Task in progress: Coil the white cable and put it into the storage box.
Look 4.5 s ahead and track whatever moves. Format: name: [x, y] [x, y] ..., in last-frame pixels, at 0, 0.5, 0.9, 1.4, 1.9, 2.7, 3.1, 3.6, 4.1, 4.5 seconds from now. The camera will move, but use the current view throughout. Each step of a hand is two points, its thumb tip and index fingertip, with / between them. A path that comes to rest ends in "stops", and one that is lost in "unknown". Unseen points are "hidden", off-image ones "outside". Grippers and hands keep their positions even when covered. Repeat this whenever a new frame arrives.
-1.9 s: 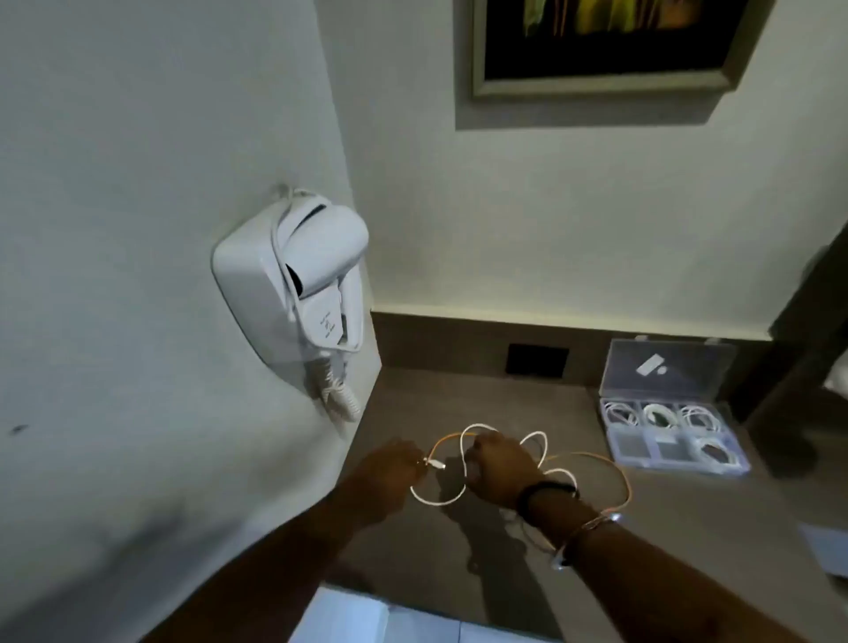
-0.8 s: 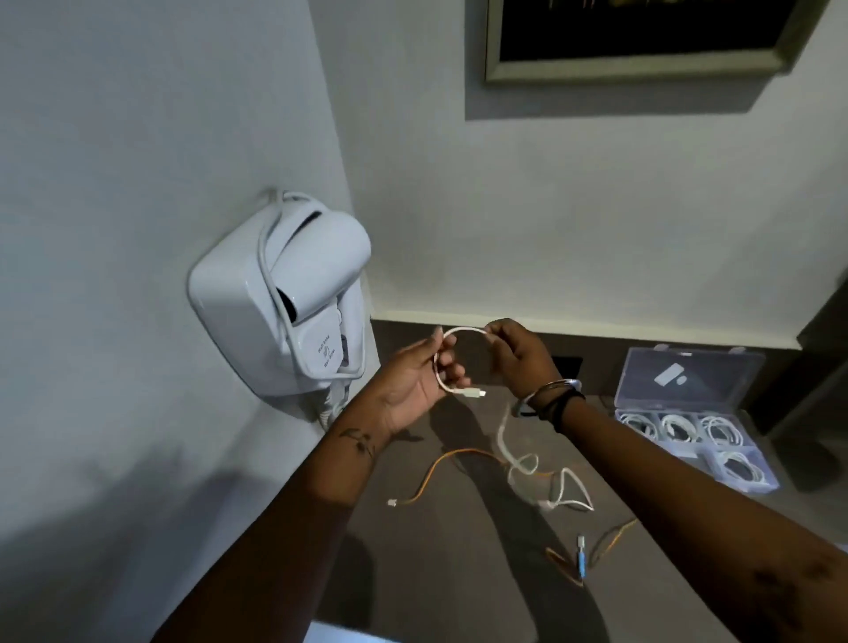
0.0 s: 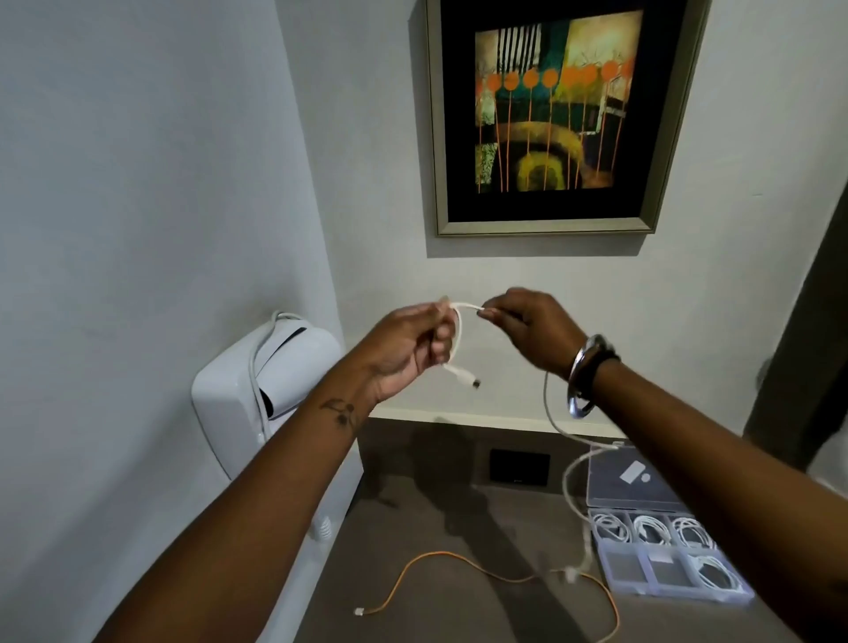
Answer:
white cable: [466, 318] [445, 355] [443, 383] [428, 350] [441, 363] [456, 376] [450, 388] [458, 410] [472, 447] [465, 440]
left hand: [441, 295]/[450, 314] [444, 319]/[461, 352] [422, 331]/[431, 339] [418, 332]/[434, 330] [403, 319]/[462, 343] [444, 347]/[458, 374] [427, 363]/[443, 376] [433, 367]/[460, 395] [454, 401]/[458, 424] [445, 409]/[457, 437]
right hand: [480, 321]/[482, 334] [464, 316]/[467, 319] [439, 383]/[449, 397] [452, 420]/[451, 425] [472, 383]/[467, 385] [469, 367]/[452, 361] [467, 375]/[455, 372] [470, 386]/[457, 396] [481, 449]/[464, 453] [462, 454]/[465, 462]

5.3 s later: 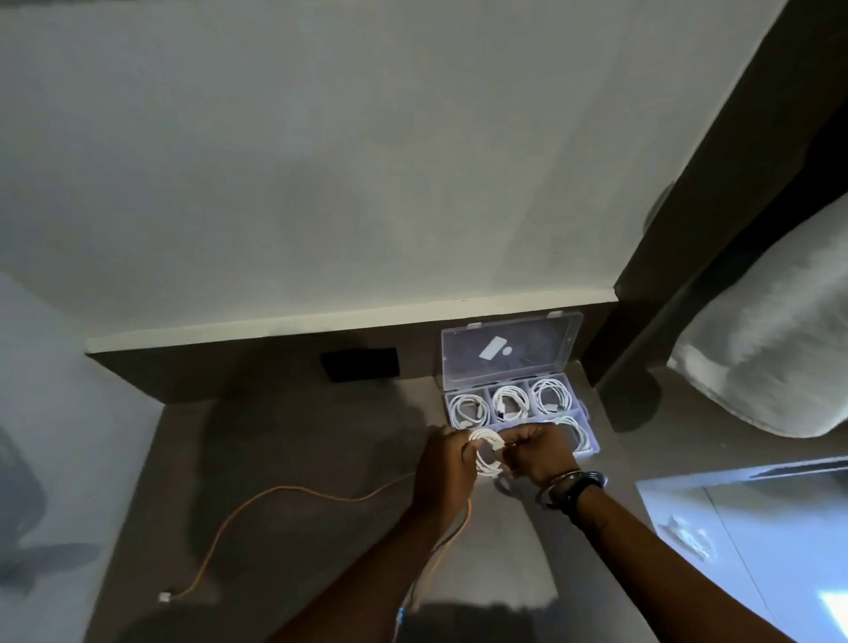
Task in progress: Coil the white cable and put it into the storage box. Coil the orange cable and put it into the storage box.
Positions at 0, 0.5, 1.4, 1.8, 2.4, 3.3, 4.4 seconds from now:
orange cable: [364, 497] [364, 497] [364, 497] [364, 497] [364, 497] [364, 504] [300, 541]
left hand: [472, 442]/[479, 444] [468, 435]/[471, 436] [462, 441]/[463, 443] [490, 450]/[467, 443] [463, 442]/[461, 443] outside/[378, 634] [219, 597]/[215, 610]
right hand: [510, 462]/[494, 454] [500, 446]/[496, 445] [499, 442]/[502, 443] [493, 451]/[494, 450] [492, 449]/[489, 442] [440, 629]/[438, 610] [282, 629]/[293, 631]

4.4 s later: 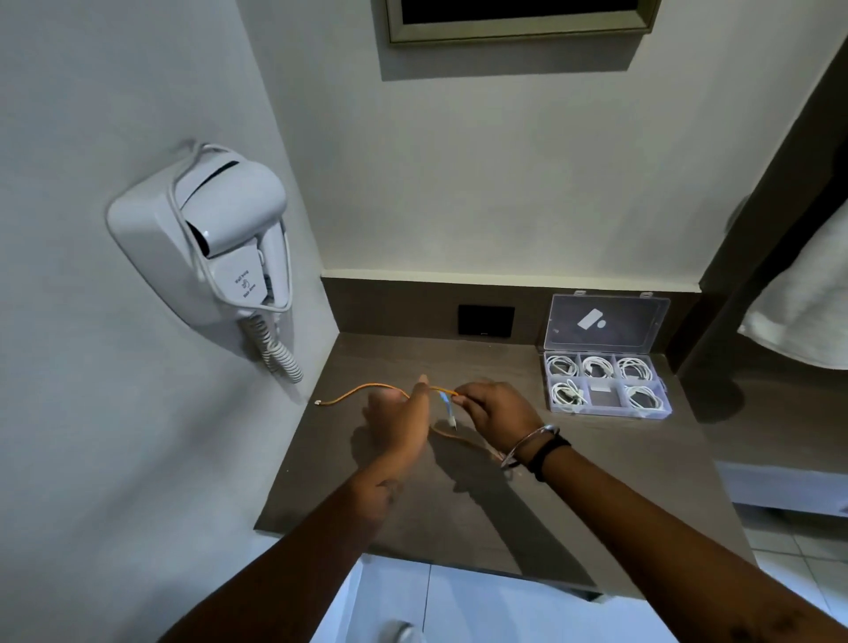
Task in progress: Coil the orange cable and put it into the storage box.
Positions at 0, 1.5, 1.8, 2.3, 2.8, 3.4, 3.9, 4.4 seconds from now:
orange cable: [448, 395] [533, 421] [470, 292] [469, 296] [474, 305] [467, 302] [476, 303] [476, 307]
left hand: [421, 381]/[409, 399] [444, 290]/[452, 308] [451, 261]/[457, 287] [460, 267]/[468, 303] [465, 276]/[481, 312] [465, 284]/[478, 303] [458, 253]/[458, 293] [464, 267]/[458, 290]
right hand: [458, 399]/[459, 409] [456, 313]/[464, 323] [481, 280]/[485, 296] [489, 258]/[490, 268] [491, 270]/[489, 282] [470, 306]/[471, 317] [477, 284]/[463, 294] [488, 316]/[481, 318]

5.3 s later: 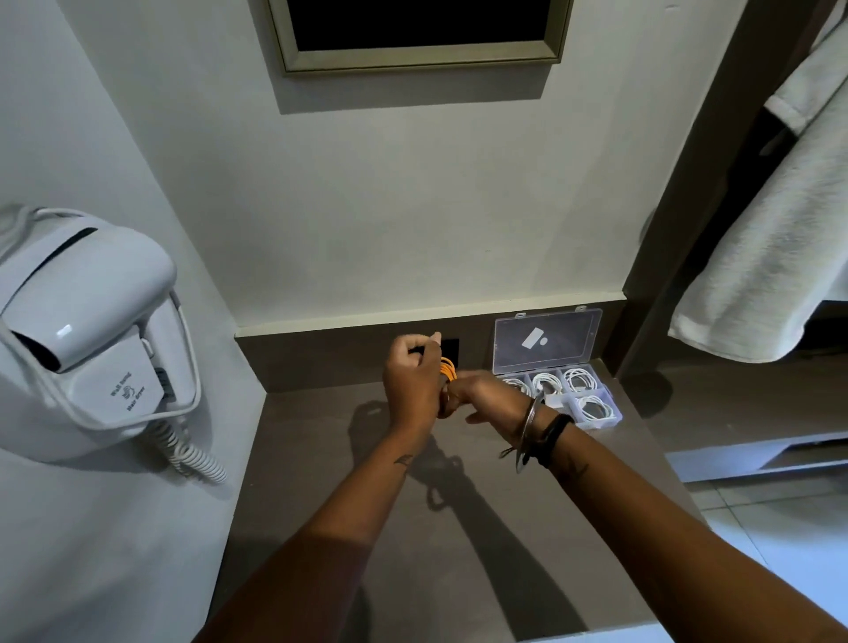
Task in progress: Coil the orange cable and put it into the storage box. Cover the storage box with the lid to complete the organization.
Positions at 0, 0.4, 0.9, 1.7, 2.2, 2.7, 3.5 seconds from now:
orange cable: [448, 374] [494, 382] [575, 396] [560, 414] [563, 410] stops
clear plastic storage box lid: [546, 338] [546, 338] [546, 338] [546, 338] [546, 338] [551, 336] [556, 397]
left hand: [440, 336]/[441, 357] [490, 358]/[483, 383] [560, 377]/[561, 389] [548, 414]/[540, 416] [550, 391]/[545, 400] [503, 318]/[501, 331] [538, 437]/[527, 421]
right hand: [444, 400]/[443, 407] [499, 385]/[506, 406] [576, 390]/[575, 390] [573, 410]/[561, 408] [576, 399]/[570, 403] [587, 339]/[597, 326] [612, 432]/[598, 415]

